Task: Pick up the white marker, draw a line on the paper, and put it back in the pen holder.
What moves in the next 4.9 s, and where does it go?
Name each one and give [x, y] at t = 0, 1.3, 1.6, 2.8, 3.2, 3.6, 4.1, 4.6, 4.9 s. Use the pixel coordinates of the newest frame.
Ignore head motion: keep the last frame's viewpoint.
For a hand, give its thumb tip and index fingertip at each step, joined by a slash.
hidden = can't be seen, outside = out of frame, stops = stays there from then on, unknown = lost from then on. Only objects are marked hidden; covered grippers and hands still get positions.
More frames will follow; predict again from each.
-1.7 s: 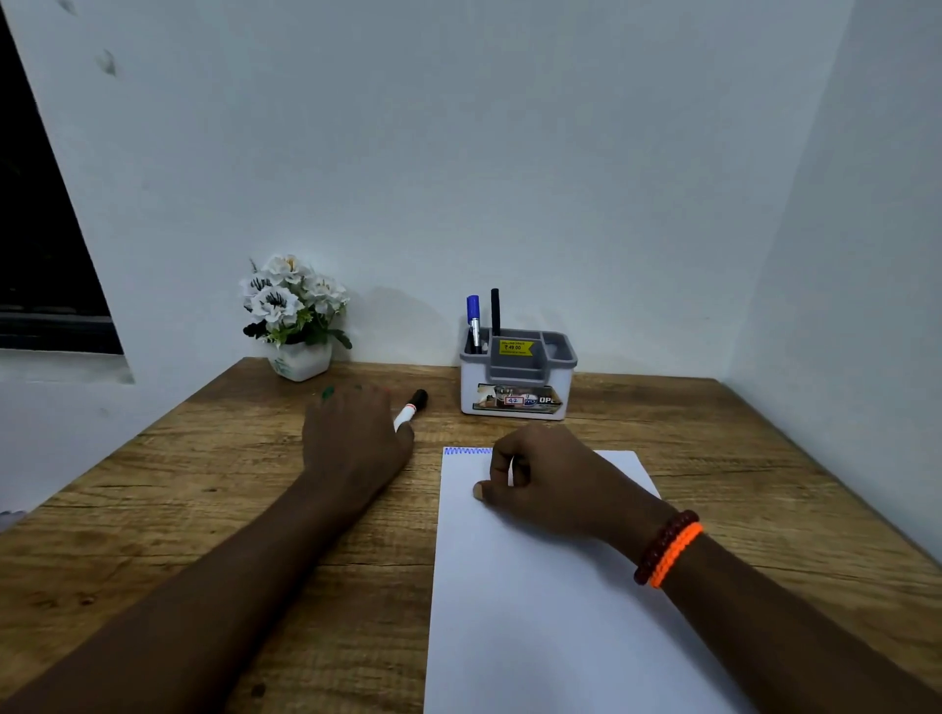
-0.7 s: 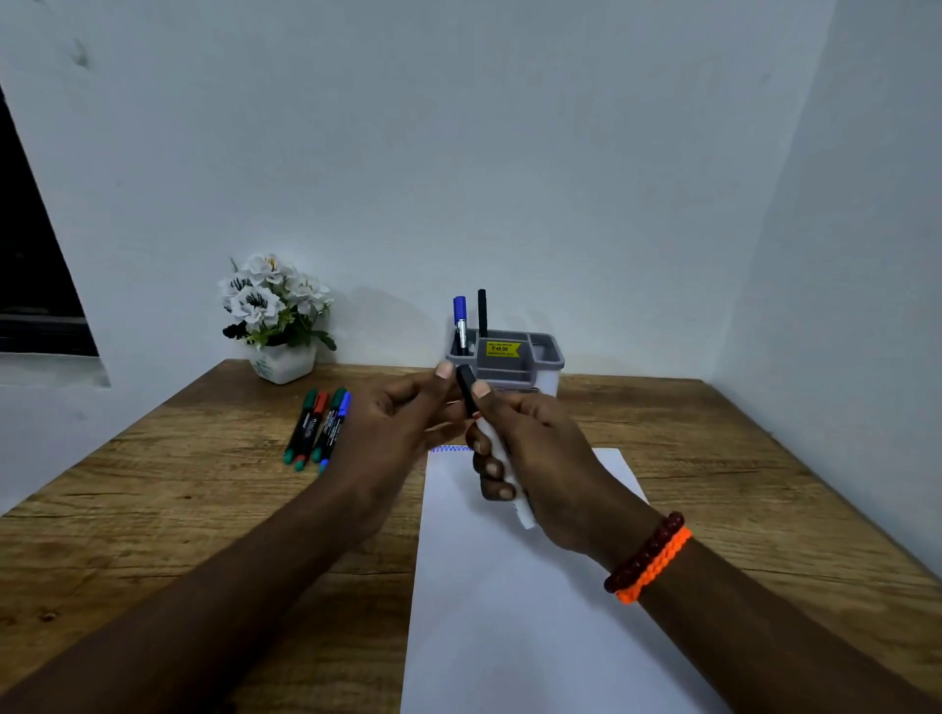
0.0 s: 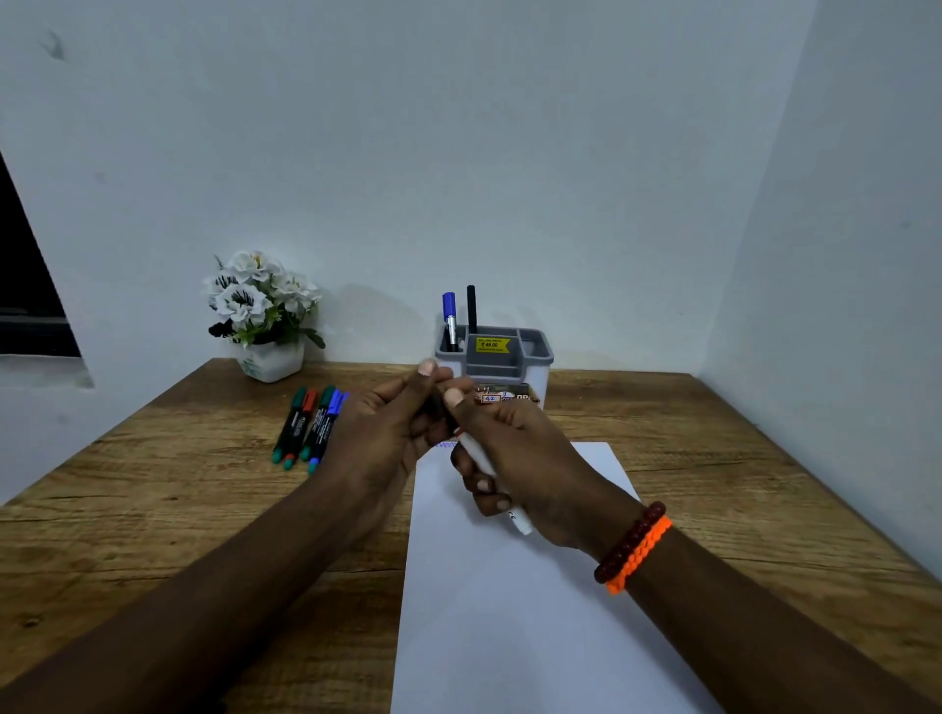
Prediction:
white marker: [478, 453] [580, 399] [577, 403] [580, 404] [585, 403] [589, 404] [591, 402] stops
left hand: [428, 369]/[452, 373] [503, 482]/[501, 448] stops
right hand: [450, 391]/[443, 440] [545, 405]/[554, 432] [544, 415]/[549, 434] [546, 417]/[557, 434] [548, 415]/[560, 431] [550, 417]/[565, 433] [552, 413]/[569, 430] [559, 413]/[578, 432] [560, 412]/[581, 434]

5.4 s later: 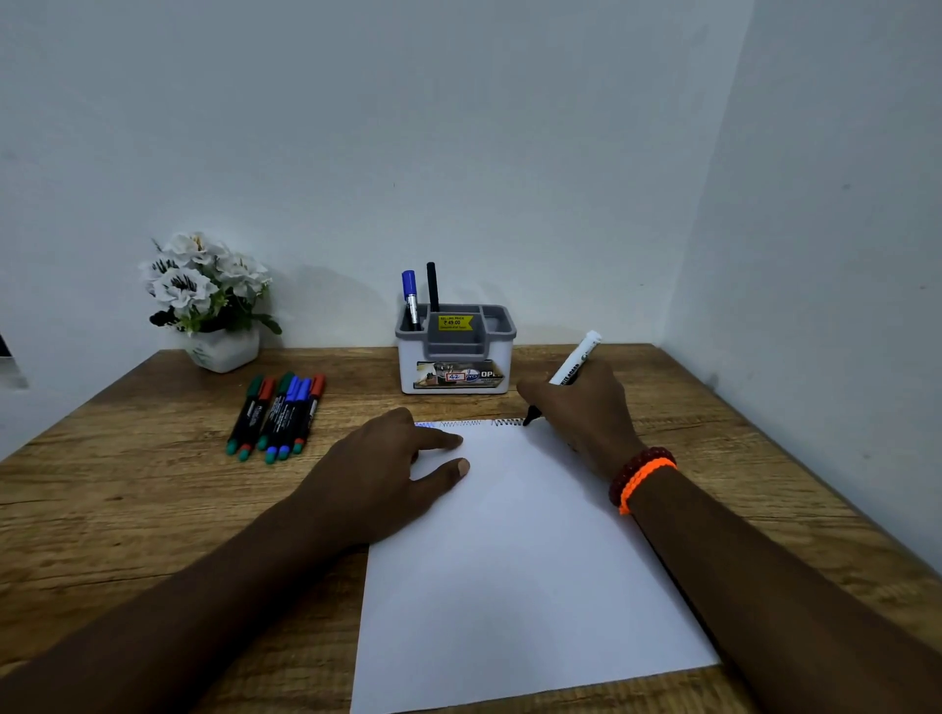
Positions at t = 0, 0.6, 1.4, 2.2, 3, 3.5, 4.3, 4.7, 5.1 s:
white marker: [564, 374] [566, 374] [574, 372] [619, 344] [493, 365] [481, 376] [468, 393] [476, 407] [430, 450]
left hand: [465, 457]/[465, 423] [465, 458]/[465, 424] [466, 459]/[466, 424] [435, 446]/[461, 426] [408, 388]/[411, 365] [408, 390]/[407, 365] [419, 403]/[419, 386] [407, 383]/[409, 368] [398, 364]/[411, 367]
right hand: [528, 386]/[545, 400] [533, 383]/[549, 399] [540, 379]/[555, 395] [572, 346]/[574, 351] [497, 371]/[495, 366] [491, 379]/[489, 383] [478, 396]/[477, 400] [462, 393]/[459, 411] [429, 435]/[428, 388]

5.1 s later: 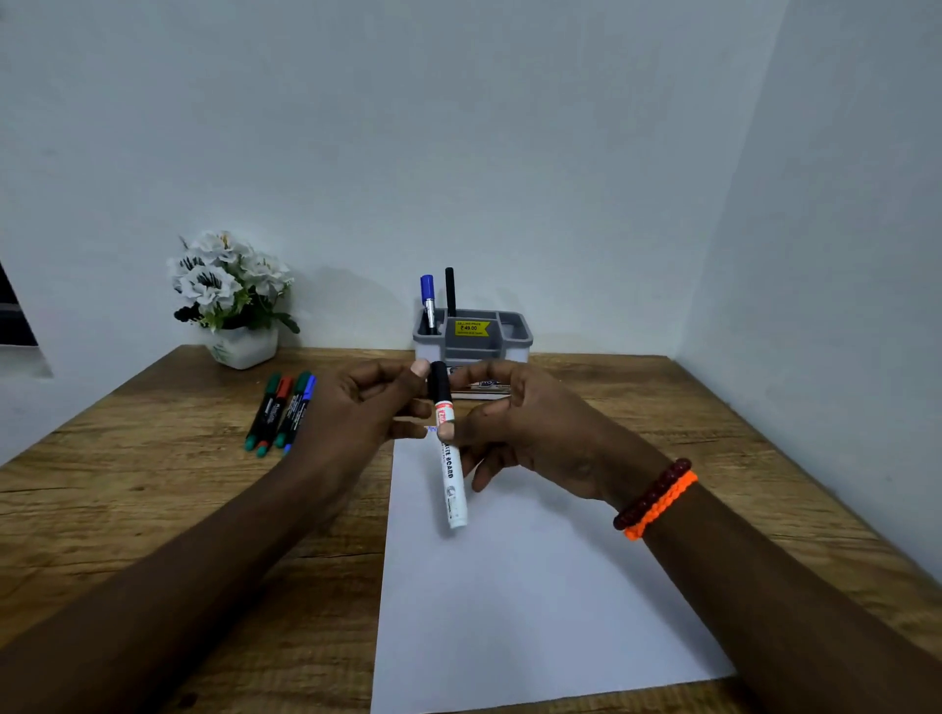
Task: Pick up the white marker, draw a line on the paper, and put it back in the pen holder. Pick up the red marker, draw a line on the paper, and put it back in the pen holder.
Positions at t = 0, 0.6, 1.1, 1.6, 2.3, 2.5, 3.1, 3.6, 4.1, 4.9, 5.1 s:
white marker: [449, 453] [528, 276] [502, 295] [504, 318] stops
black marker cap: [439, 381] [544, 219] [502, 277] [502, 292] stops
red marker: [327, 409] [327, 409] [327, 409] [327, 409] [325, 405] [329, 408] [411, 387] [472, 425] [456, 410] [491, 444] [518, 398]
red marker cap: [333, 384] [333, 384] [333, 384] [333, 384] [332, 384] [335, 387] [441, 341] [439, 361] [417, 382] [371, 364] hidden
left hand: [418, 368]/[430, 371] [422, 440]/[427, 435] [427, 440]/[429, 429] [430, 438]/[430, 434] [338, 403]/[325, 404] [339, 405]/[320, 408] [414, 376]/[409, 404] [417, 364]/[420, 385] [406, 358]/[415, 377] [349, 337]/[368, 345] [387, 360]/[411, 362]
right hand: [447, 438]/[447, 392] [541, 256]/[547, 213] [512, 308]/[508, 274] [486, 330]/[490, 327] [436, 464]/[453, 462] [434, 464]/[451, 462] [441, 388]/[442, 405] [449, 376]/[427, 396] [426, 388]/[423, 424] [460, 387]/[455, 388] [526, 378]/[500, 354]

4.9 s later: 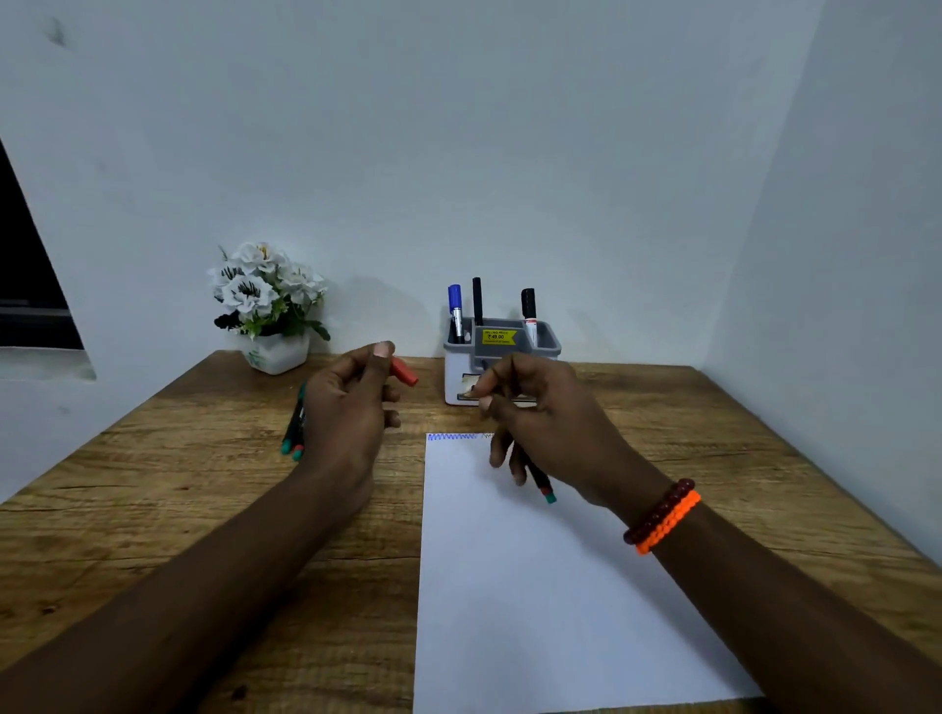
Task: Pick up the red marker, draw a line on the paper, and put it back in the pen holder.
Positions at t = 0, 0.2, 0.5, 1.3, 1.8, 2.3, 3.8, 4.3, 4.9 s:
red marker: [523, 452] [549, 407] [614, 358] [644, 401] [640, 401] [642, 401] [651, 395] stops
left hand: [384, 345]/[402, 353] [421, 368]/[443, 370] [461, 441]/[490, 444] [501, 474]/[497, 455] stops
right hand: [492, 395]/[487, 396] [555, 387]/[531, 363] [592, 373]/[594, 377] [595, 411]/[605, 424] [594, 411]/[601, 427] [597, 413]/[608, 428] [606, 409]/[617, 429] stops

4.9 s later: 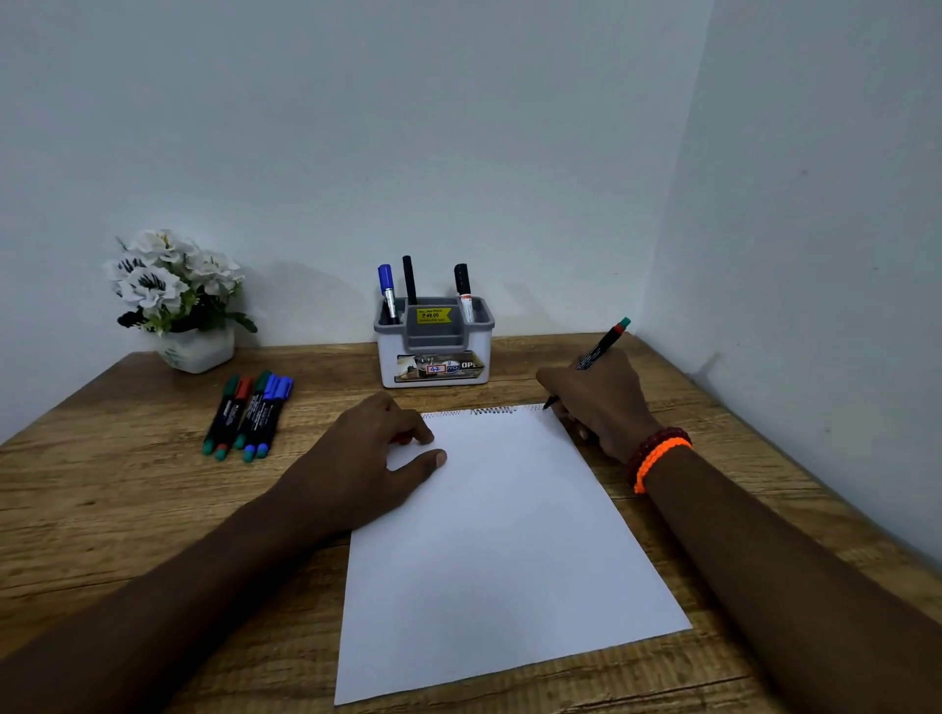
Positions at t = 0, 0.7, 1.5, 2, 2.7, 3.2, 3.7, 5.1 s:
red marker: [587, 361] [590, 361] [612, 349] [543, 367] [492, 374] [479, 369] [459, 394] [395, 234]
red marker cap: hidden hidden hidden [399, 417] [415, 379] [418, 375] [412, 382] [401, 187]
left hand: [441, 454]/[433, 436] [442, 453]/[432, 437] [419, 433]/[437, 432] [401, 391]/[405, 371] [388, 384]/[393, 363] [390, 385]/[396, 365] [386, 378]/[389, 363] [374, 413]/[387, 411]
right hand: [548, 377]/[559, 394] [552, 376]/[565, 389] [566, 357]/[575, 364] [519, 364]/[505, 370] [497, 376]/[489, 377] [484, 372]/[486, 368] [469, 394]/[471, 407] [411, 221]/[409, 178]

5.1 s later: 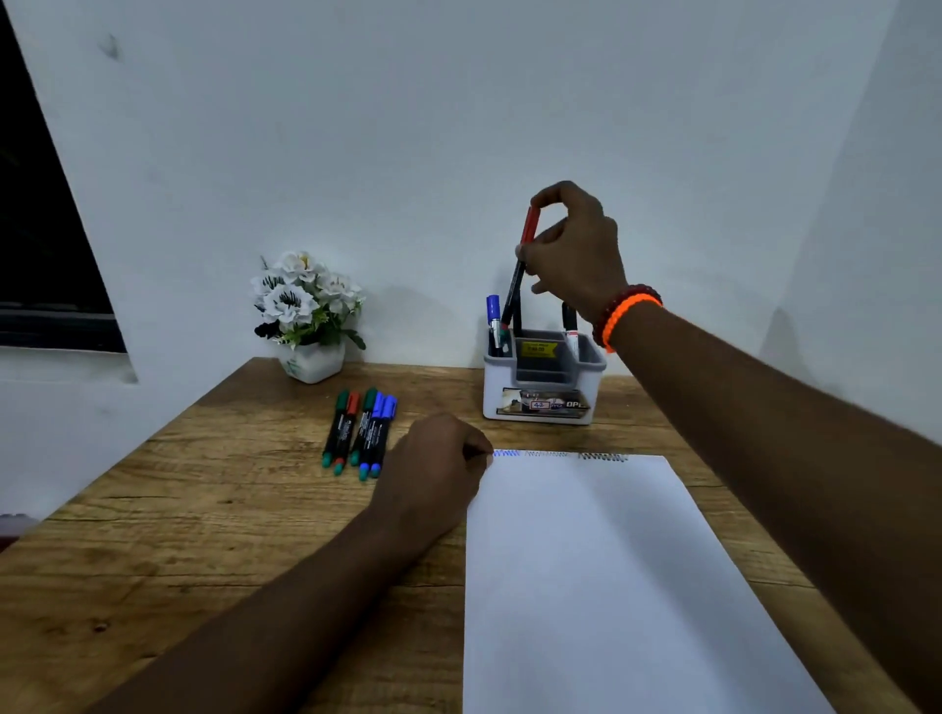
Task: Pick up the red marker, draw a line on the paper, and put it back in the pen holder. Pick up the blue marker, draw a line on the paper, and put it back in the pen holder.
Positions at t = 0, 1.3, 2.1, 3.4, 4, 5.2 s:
red marker: [520, 269] [507, 331] stops
red marker cap: [531, 224] [506, 303] stops
blue marker: [383, 436] hidden [394, 419] [544, 452] [571, 483] [527, 411]
blue marker cap: [389, 406] hidden [403, 394] [499, 402] [422, 416] [429, 443]
left hand: [483, 446]/[495, 446] [421, 417]/[423, 415] [398, 410]/[388, 426] [517, 403]/[522, 414] [431, 386]/[450, 388] [483, 476]/[478, 440]
right hand: [534, 257]/[536, 214] [533, 495]/[564, 504] [527, 493]/[558, 502] [527, 426]/[507, 454] [537, 444]/[536, 434] [498, 430]/[499, 447]

